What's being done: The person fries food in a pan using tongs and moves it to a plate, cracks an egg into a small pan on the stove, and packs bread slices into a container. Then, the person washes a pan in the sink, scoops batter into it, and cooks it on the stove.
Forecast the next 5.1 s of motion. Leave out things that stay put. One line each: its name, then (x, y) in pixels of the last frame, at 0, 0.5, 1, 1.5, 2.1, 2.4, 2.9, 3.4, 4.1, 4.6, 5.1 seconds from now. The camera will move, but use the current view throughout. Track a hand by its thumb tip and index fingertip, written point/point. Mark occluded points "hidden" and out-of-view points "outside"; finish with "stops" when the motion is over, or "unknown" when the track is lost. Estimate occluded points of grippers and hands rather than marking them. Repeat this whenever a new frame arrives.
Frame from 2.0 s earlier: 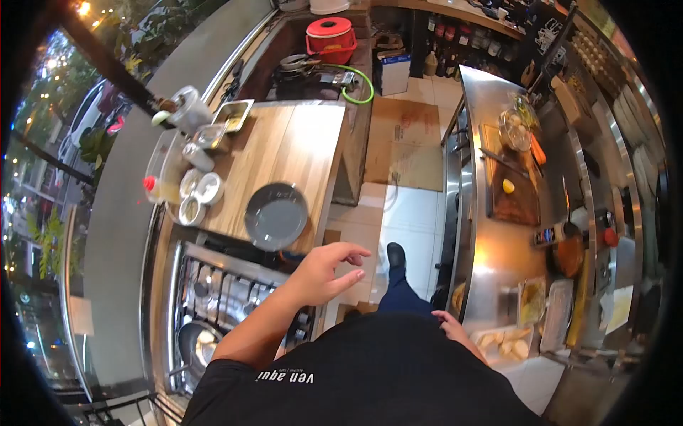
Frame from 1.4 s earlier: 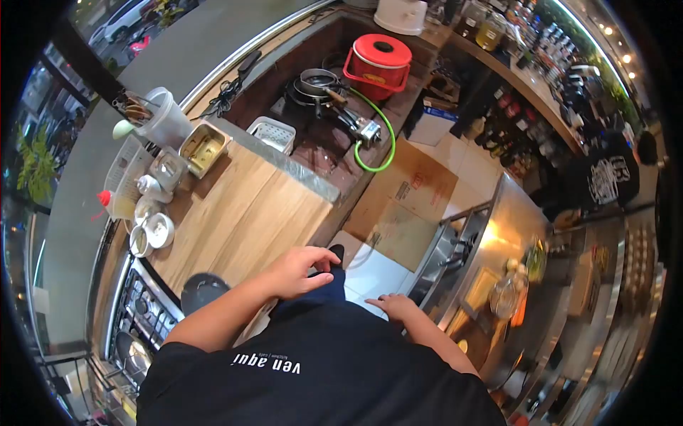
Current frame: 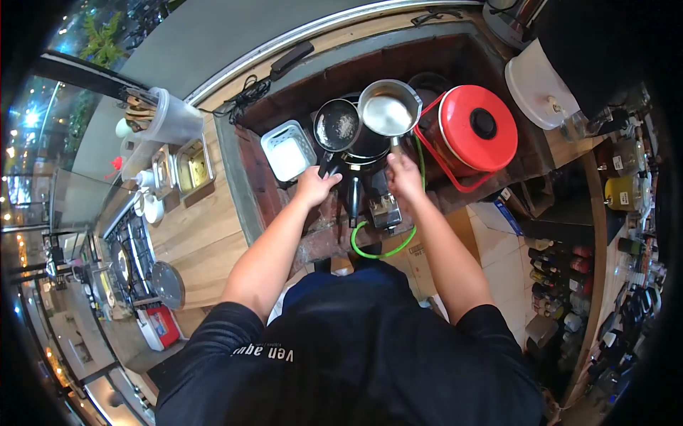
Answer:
small worn black frying pan: (337, 125) (309, 125) (196, 212) (136, 330) (146, 375) (117, 345) (107, 262) (110, 256) stops
medium black nonstick frying pan: (364, 138) (364, 138) (284, 148) (136, 239) (127, 242) (126, 227) (148, 269) (148, 298) (131, 283) (127, 279) (125, 279)
steel saucepan: (388, 109) (383, 119) (347, 138) (151, 369) hidden hidden hidden hidden hidden hidden hidden
left hand: (339, 170)/(330, 177) (278, 178)/(277, 166) (238, 263)/(234, 268) (168, 359)/(172, 364) (158, 377)/(162, 380) (128, 352)/(131, 353) (109, 277)/(106, 276) (107, 287)/(102, 283) (119, 317)/(118, 314) (119, 306)/(115, 298) (119, 303)/(115, 299)
right hand: (389, 151)/(390, 160) (392, 159)/(392, 168) (364, 171)/(374, 163) (157, 345)/(155, 339) (127, 301)/(131, 304) (118, 287)/(122, 289) (128, 315)/(130, 316) (130, 337)/(132, 337) (124, 313)/(127, 316) (121, 313)/(127, 310) (145, 322)/(148, 319)

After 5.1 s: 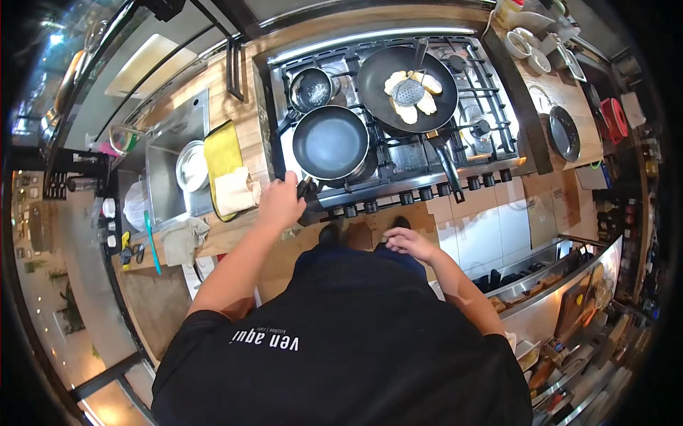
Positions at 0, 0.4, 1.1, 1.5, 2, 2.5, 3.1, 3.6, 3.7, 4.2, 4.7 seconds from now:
metal potato masher: (409, 91) (409, 91) (409, 91) (417, 92) (413, 107) (425, 100) (433, 85) (425, 80) (425, 81) (400, 82) (397, 80)
left hand: (300, 194)/(292, 179) (284, 128)/(280, 117) (355, 55)/(346, 38) (442, 31)/(430, 47) (440, 49)/(431, 63) (458, 47)/(449, 59) (460, 35)/(451, 46) (441, 23)/(434, 35) (440, 23)/(433, 36) (412, 29)/(408, 43) (411, 31)/(408, 38)
right hand: (390, 238)/(385, 233) (439, 272)/(441, 267) (411, 306)/(413, 303) (446, 277)/(444, 274) (457, 277)/(456, 277) (457, 287)/(456, 284) (474, 269)/(471, 268) (482, 265)/(481, 264) (483, 266)/(482, 264) (477, 269)/(475, 268) (475, 256)/(472, 255)

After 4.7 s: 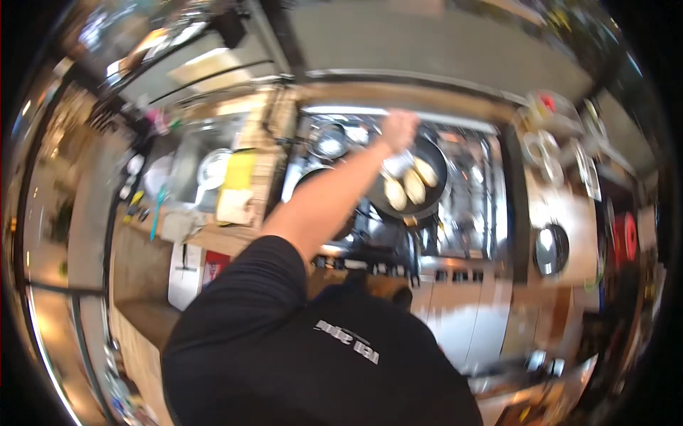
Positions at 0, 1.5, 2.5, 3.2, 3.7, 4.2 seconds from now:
metal potato masher: (397, 162) (552, 248) stops
metal tongs: hidden hidden (603, 108) (638, 100) (543, 227) (381, 188)
left hand: (415, 121)/(412, 127) (470, 267)/(470, 260) (513, 257)/(511, 253) (528, 251)/(521, 249) (520, 194)/(531, 205) (371, 213)/(366, 187)
right hand: (427, 342)/(425, 340) (559, 275)/(562, 267) (606, 111)/(607, 105) unknown

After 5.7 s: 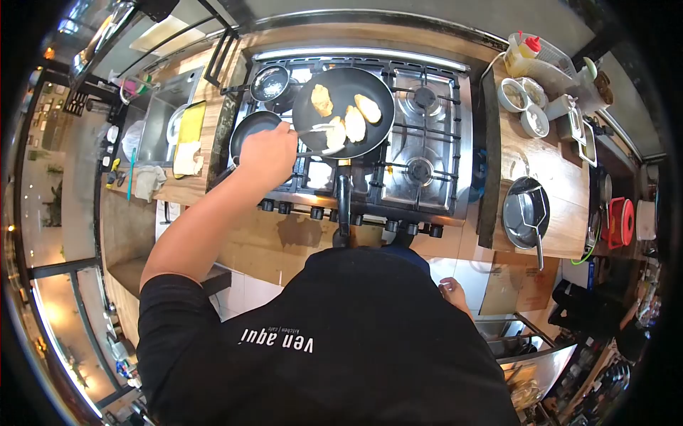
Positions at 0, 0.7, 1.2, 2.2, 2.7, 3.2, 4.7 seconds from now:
metal tongs: (312, 140) (279, 133) (323, 143) (304, 115) (311, 134) (334, 137) (370, 133)
bread slice: (336, 133) (324, 120) stops
bread slice: (355, 124) (355, 124) (355, 124) (339, 106) (355, 124) (366, 106) (384, 127)
left hand: (287, 158)/(286, 138) (268, 150)/(261, 143) (295, 157)/(297, 135) (285, 130)/(275, 112) (296, 153)/(282, 146) (321, 157)/(306, 157) (355, 154)/(343, 139)
right hand: (440, 284)/(442, 280) (438, 286)/(440, 283) (440, 285)/(442, 282) (446, 288)/(447, 284) (441, 292)/(439, 288) (447, 281)/(445, 277) (464, 273)/(463, 268)

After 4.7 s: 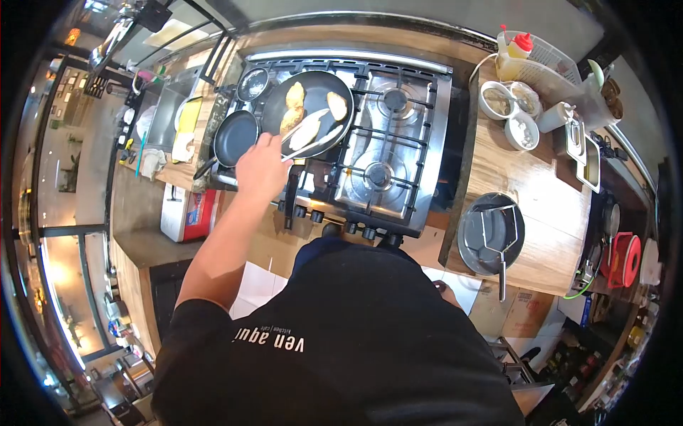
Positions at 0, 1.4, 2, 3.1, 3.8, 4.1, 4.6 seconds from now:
metal tongs: (307, 136) (278, 130) (279, 124) (254, 150) (279, 114) (257, 118) (274, 132)
bread slice: (305, 132) (303, 129) (303, 129) (303, 129) (303, 129) (303, 129) (290, 124)
bread slice: (336, 105) (336, 105) (336, 105) (336, 105) (318, 103) stops
left hand: (289, 156)/(281, 141) (268, 150)/(262, 142) (270, 141)/(265, 145) (237, 167)/(233, 169) (265, 130)/(260, 124) (242, 134)/(239, 126) (261, 148)/(257, 136)
right hand: (428, 287)/(430, 282) (426, 286)/(428, 282) (425, 286)/(426, 283) (423, 286)/(424, 283) (418, 286)/(420, 284) (393, 291)/(395, 288) (348, 302)/(354, 300)

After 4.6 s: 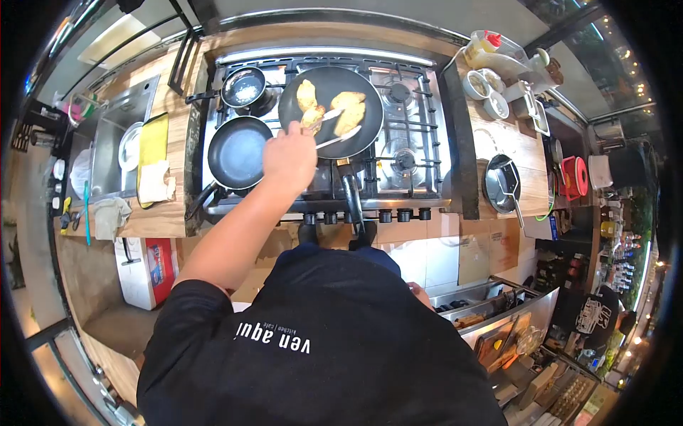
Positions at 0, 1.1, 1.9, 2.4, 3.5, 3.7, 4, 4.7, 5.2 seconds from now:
metal tongs: (328, 130) (296, 134) (283, 100) (246, 116) (268, 161) (241, 221) (251, 240) (115, 191) (124, 186)
left hand: (311, 152)/(301, 138) (276, 152)/(268, 143) (261, 126)/(251, 115) (228, 148)/(217, 138) (268, 204)/(246, 195) (258, 246)/(249, 241) (269, 251)/(269, 236) (128, 212)/(125, 211) (136, 203)/(118, 205)
right hand: (403, 286)/(404, 284) (413, 259)/(412, 255) (349, 186)/(348, 194) (341, 194)/(340, 202) (342, 223)/(333, 205) (339, 216)/(334, 203) (363, 217)/(359, 201) (324, 267)/(324, 268) (413, 253)/(417, 244)

